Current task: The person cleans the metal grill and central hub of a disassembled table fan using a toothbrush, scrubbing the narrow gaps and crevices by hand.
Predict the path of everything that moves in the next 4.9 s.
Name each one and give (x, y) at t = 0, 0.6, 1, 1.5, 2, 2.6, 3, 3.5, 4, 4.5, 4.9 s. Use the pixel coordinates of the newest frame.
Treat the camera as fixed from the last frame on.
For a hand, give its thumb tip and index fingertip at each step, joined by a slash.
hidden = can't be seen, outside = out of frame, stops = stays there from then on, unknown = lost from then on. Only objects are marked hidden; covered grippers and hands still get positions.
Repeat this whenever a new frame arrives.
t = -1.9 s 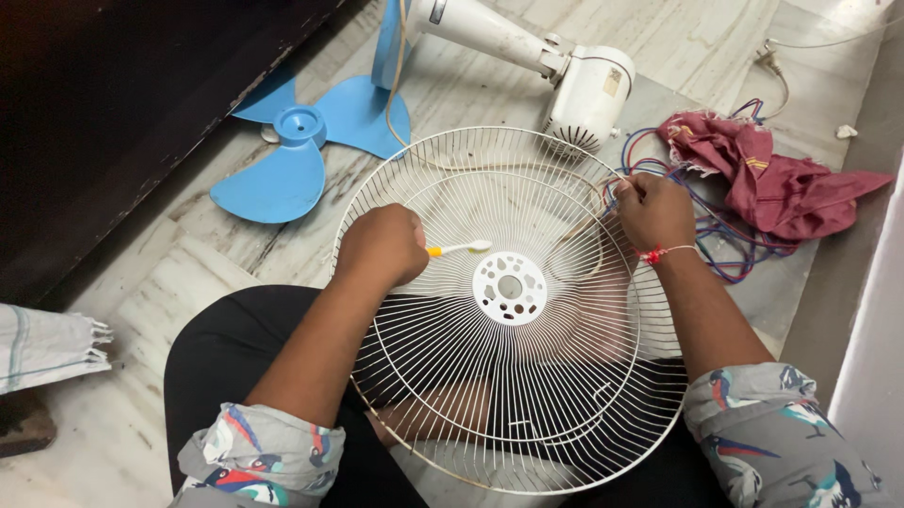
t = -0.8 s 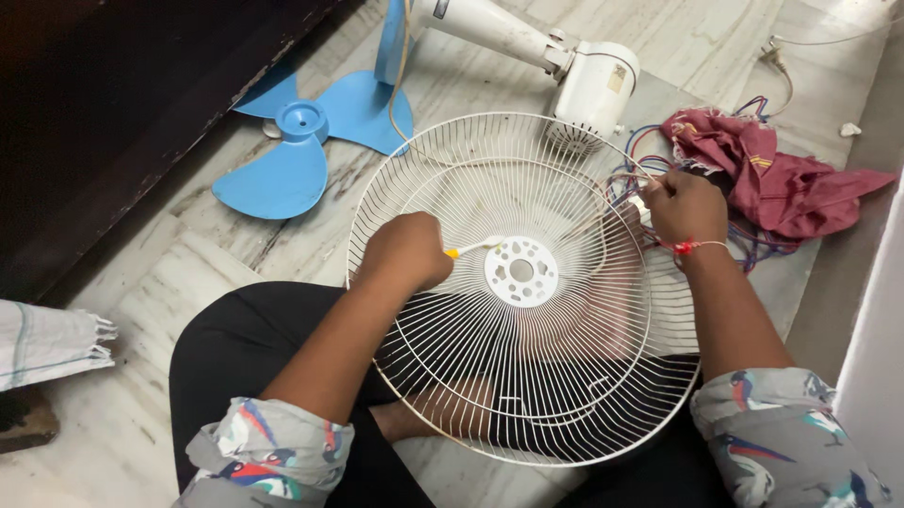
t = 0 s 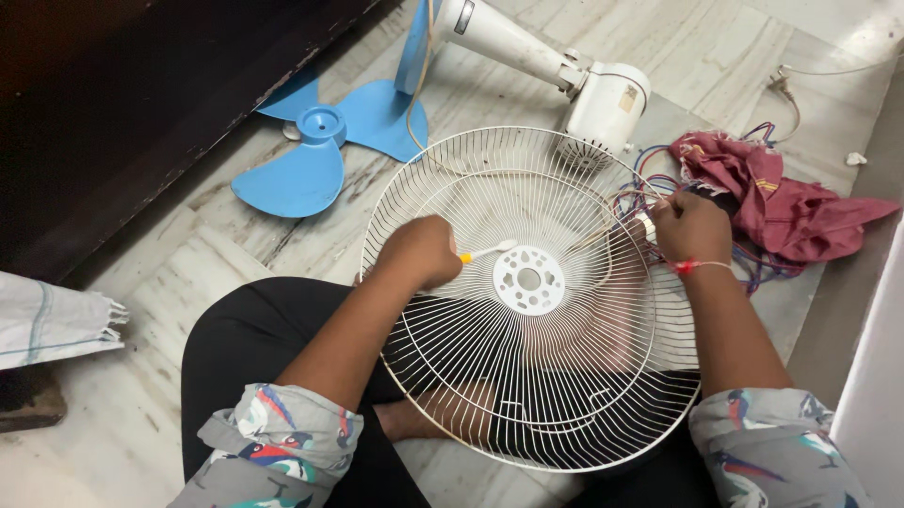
white metal fan grill: (530, 284) (538, 282) (538, 282) (547, 288) (588, 210) (586, 196) (587, 206) (581, 213) (595, 214) stops
yellow and white toothbrush: (475, 255) (512, 303) (546, 268) (562, 242) (628, 194) (567, 217) (573, 239) (556, 247) (535, 240) (563, 250) (576, 245)
left hand: (448, 264)/(442, 256) (510, 303)/(501, 292) (419, 110)/(411, 130) (432, 145)/(459, 181) (427, 173)/(444, 173) (449, 167)/(467, 196) (446, 163)/(468, 199) (448, 166)/(480, 202) (438, 167)/(488, 199) stops
right hand: (656, 201)/(662, 205) (512, 270)/(522, 278) (542, 239)/(540, 248) (561, 252)/(558, 236) (619, 212)/(627, 190) (573, 233)/(585, 225) (579, 256)/(588, 249) (568, 263)/(567, 258) (549, 260)/(545, 252) (570, 269)/(574, 264) (580, 260)/(584, 254)

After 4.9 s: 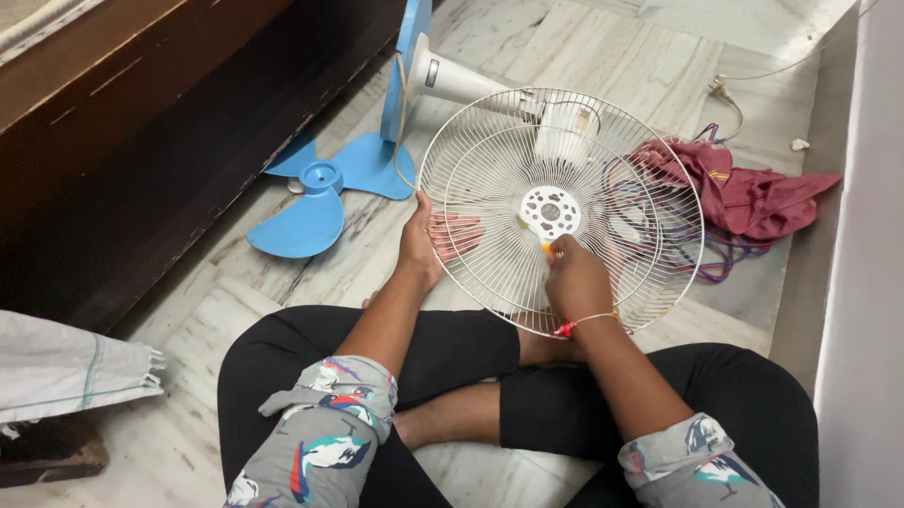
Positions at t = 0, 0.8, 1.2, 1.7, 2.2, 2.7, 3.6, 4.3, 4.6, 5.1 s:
white metal fan grill: (551, 213) (554, 213) (556, 211) (554, 211) (555, 211) (556, 193) (542, 167) (530, 158) stops
yellow and white toothbrush: (544, 244) (472, 268) (530, 245) (508, 252) (492, 254) (558, 230) (545, 174) (517, 203) stops
left hand: (416, 191)/(460, 213) (415, 192)/(466, 208) (417, 191)/(465, 211) (417, 191)/(461, 211) (417, 189)/(464, 209) (415, 182)/(454, 195) (408, 138)/(444, 161) (411, 141)/(438, 154) stops
right hand: (550, 257)/(552, 251) (488, 285)/(483, 277) (544, 261)/(543, 256) (518, 270)/(518, 263) (511, 273)/(507, 265) (568, 250)/(572, 240) (550, 199)/(555, 186) (523, 224)/(523, 211) stops

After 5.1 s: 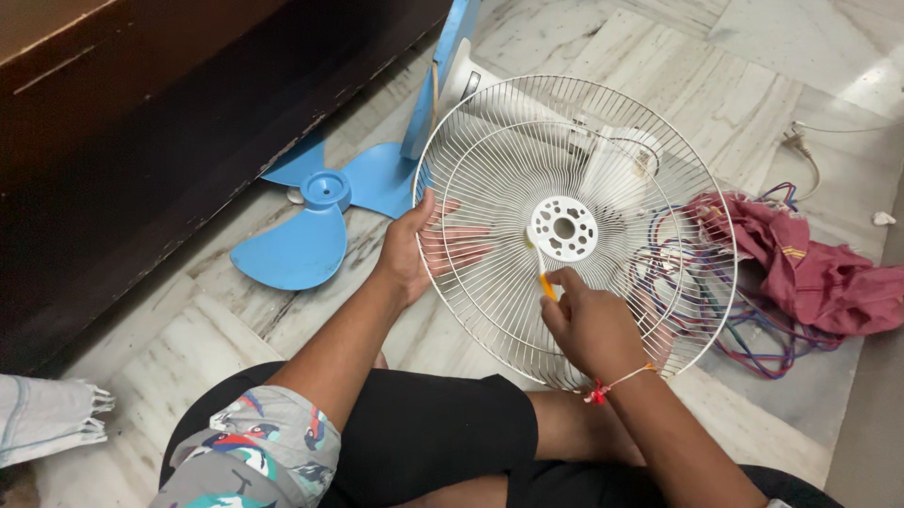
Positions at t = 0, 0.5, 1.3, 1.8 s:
yellow and white toothbrush: (544, 275) (533, 276) (485, 289) (470, 298)
left hand: (424, 186)/(457, 202) (395, 191)/(471, 209) (423, 190)/(482, 213) (431, 192)/(480, 213)
right hand: (543, 302)/(550, 281) (532, 304)/(541, 285) (495, 327)/(494, 298) (488, 339)/(476, 307)

